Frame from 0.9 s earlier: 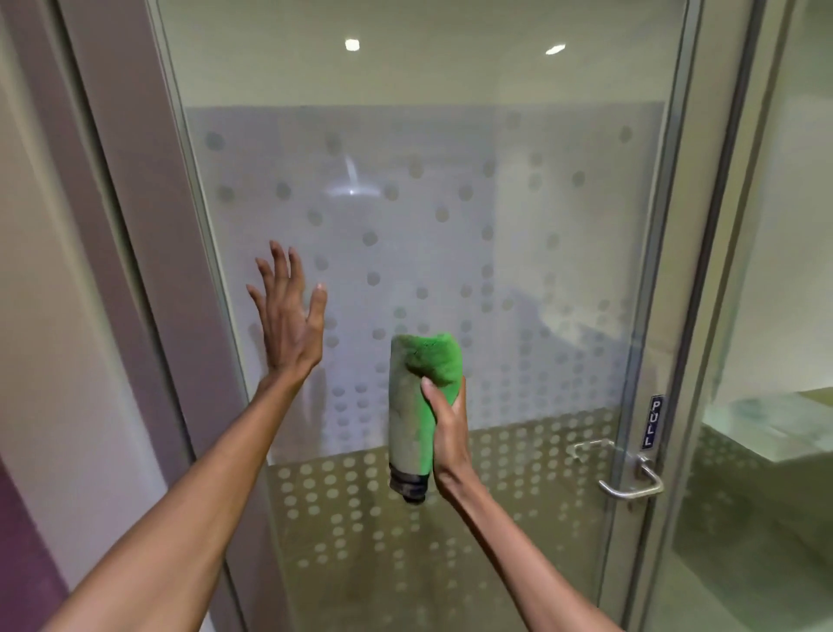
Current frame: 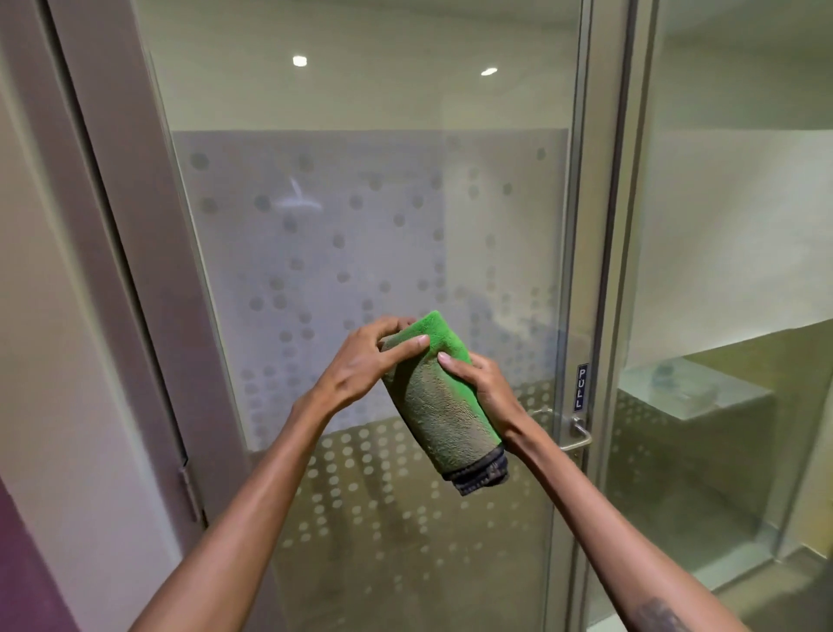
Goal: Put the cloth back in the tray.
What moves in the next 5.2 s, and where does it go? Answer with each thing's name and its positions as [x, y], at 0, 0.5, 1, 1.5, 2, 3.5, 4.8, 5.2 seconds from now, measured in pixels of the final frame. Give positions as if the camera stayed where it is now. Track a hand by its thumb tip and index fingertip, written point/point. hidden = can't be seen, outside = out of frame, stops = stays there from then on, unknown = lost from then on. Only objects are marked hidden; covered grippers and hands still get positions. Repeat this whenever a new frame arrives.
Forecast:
green cleaning cloth: [442, 404] [513, 410] [558, 374] [678, 384] [801, 404] outside outside outside
left hand: [426, 340]/[424, 336] [487, 337]/[488, 347] [511, 312]/[524, 325] [647, 343]/[644, 342] [752, 375]/[728, 362] outside outside outside
right hand: [438, 359]/[424, 358] [522, 352]/[495, 365] [609, 384]/[595, 363] [743, 384]/[729, 370] outside outside outside outside

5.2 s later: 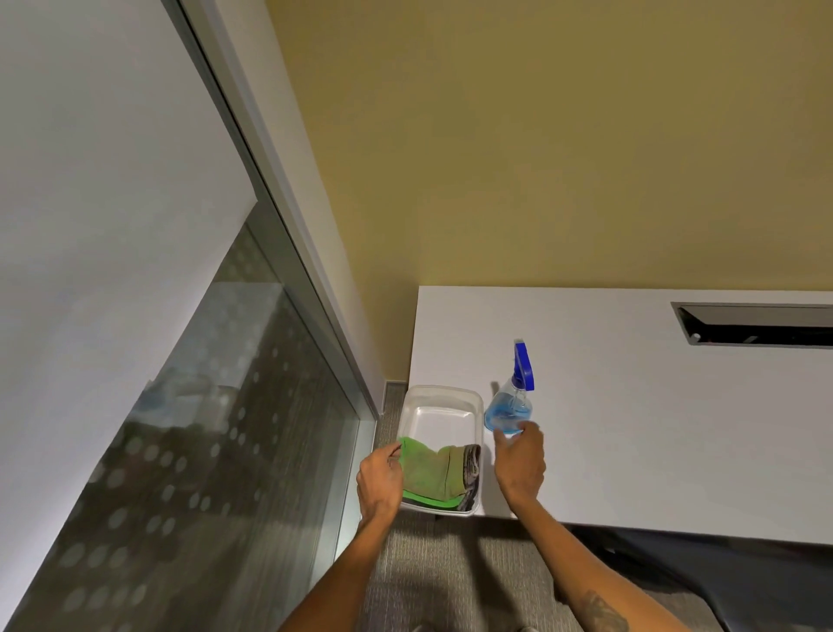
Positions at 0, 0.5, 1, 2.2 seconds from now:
blue spray bottle: [512, 396] [508, 395] [484, 361] [439, 410]
left hand: [396, 454]/[399, 442] [400, 480]/[397, 455] [402, 492]/[402, 463] [403, 493]/[407, 467]
right hand: [497, 430]/[515, 425] [508, 383]/[521, 380] [477, 346]/[495, 341] [448, 416]/[462, 406]

